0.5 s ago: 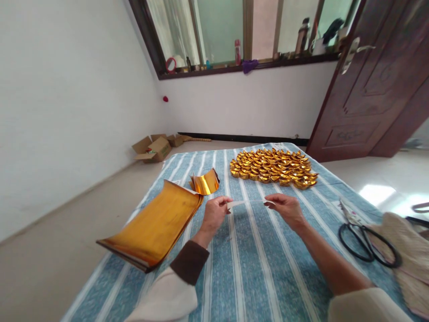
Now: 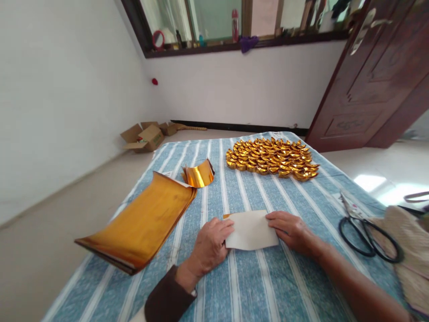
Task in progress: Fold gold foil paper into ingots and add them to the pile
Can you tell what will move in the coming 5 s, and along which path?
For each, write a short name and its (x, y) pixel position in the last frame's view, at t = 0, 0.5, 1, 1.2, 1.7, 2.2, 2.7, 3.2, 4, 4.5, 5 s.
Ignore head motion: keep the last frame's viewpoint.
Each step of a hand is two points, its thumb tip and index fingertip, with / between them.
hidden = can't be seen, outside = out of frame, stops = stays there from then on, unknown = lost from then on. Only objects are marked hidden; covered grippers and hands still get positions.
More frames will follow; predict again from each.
left hand: (228, 238)/(235, 232) (234, 242)/(236, 237) (238, 232)/(236, 232) (237, 227)/(235, 226) (254, 259)/(258, 242) (257, 261)/(256, 233) (258, 263)/(256, 232) (259, 265)/(255, 233) stops
right hand: (276, 226)/(266, 227) (279, 245)/(263, 233) (269, 244)/(264, 241) (267, 234)/(263, 237) (266, 227)/(266, 234) (265, 225)/(265, 229) (265, 224)/(265, 225) (264, 223)/(264, 220) (265, 223)/(263, 218) (265, 224)/(262, 220) (259, 237)/(255, 234)

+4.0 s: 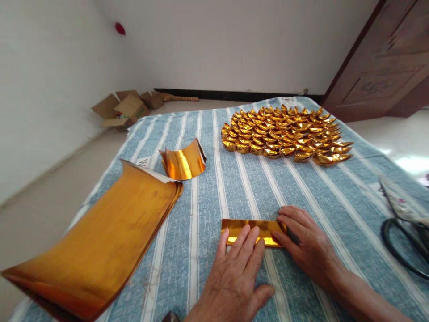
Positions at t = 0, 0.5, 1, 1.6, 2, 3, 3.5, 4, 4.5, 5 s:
small gold foil sheet: (254, 232) (254, 232) (253, 232) (254, 232) (255, 235) (254, 232) (250, 231) (247, 231) (253, 222) (254, 220)
left hand: (269, 287)/(264, 243) (269, 286)/(265, 243) (272, 289)/(265, 240) (272, 287)/(264, 238) (275, 290)/(264, 239) (258, 297)/(261, 247) (224, 280)/(227, 248) (219, 275)/(226, 252) (239, 276)/(246, 262) (240, 252)/(244, 243)
right hand: (277, 231)/(274, 221) (278, 232)/(273, 225) (273, 256)/(265, 248) (277, 263)/(263, 247) (294, 270)/(279, 255) (271, 232)/(259, 219) (268, 232)/(259, 220) (266, 229)/(262, 221) (266, 204)/(269, 196) (247, 245)/(252, 235)

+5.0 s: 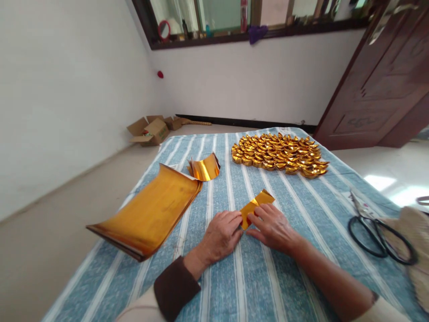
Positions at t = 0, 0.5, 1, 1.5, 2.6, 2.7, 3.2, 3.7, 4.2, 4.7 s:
left hand: (242, 231)/(245, 224) (242, 229)/(245, 221) (242, 222)/(244, 224) (244, 221)/(245, 223) (252, 243)/(257, 229) (254, 244)/(255, 227) stops
right hand: (247, 228)/(251, 221) (246, 224)/(252, 223) (253, 222)/(254, 226) (252, 221)/(256, 227) (253, 212)/(257, 222) stops

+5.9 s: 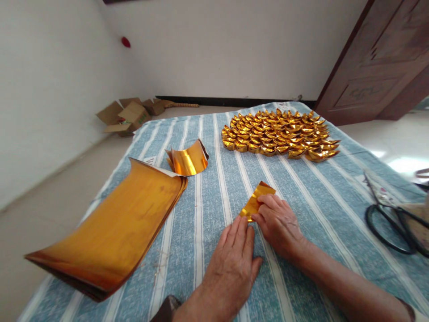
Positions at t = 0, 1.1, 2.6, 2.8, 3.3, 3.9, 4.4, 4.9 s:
left hand: (257, 253)/(255, 229) (260, 252)/(253, 226) (259, 252)/(253, 224) (258, 252)/(252, 224) (261, 252)/(254, 224) (263, 251)/(256, 222) (258, 249)/(251, 225) (248, 252)/(241, 227)

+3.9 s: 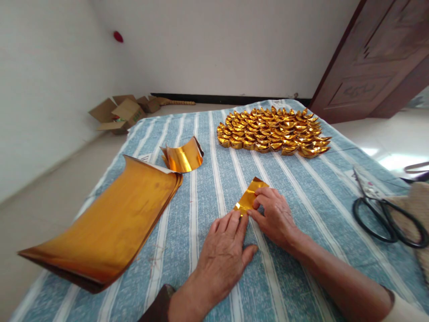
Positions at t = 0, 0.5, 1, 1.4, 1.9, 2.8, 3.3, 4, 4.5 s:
left hand: (256, 243)/(249, 217) (250, 242)/(245, 219) (241, 245)/(235, 221) (231, 243)/(225, 223) (247, 250)/(238, 221) (238, 244)/(229, 221) (241, 242)/(241, 224) (250, 236)/(249, 216) (237, 222)/(238, 212)
right hand: (250, 208)/(255, 212) (251, 209)/(257, 213) (250, 209)/(257, 213) (248, 209)/(256, 213) (249, 209)/(255, 213) (248, 208)/(256, 214) (248, 208)/(255, 214) (262, 191)/(258, 181) (262, 192)/(260, 185)

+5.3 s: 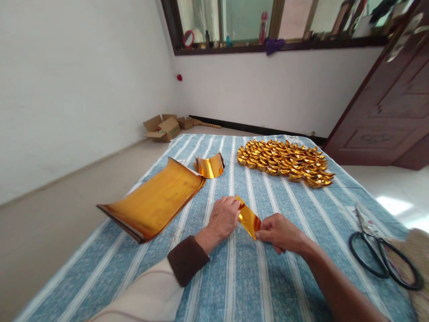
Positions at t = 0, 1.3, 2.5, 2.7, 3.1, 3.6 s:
small gold foil sheet: (247, 218) (248, 214) (248, 209) stops
left hand: (239, 210)/(240, 209) (240, 238)/(244, 226) (235, 214)/(238, 219) (235, 212)/(236, 218) (246, 239)/(250, 228) (236, 218)/(239, 214)
right hand: (258, 233)/(265, 241) (258, 216)/(253, 212) (251, 217)/(252, 220) (250, 216)/(251, 220) (251, 215)/(251, 220) (248, 219)/(250, 218)

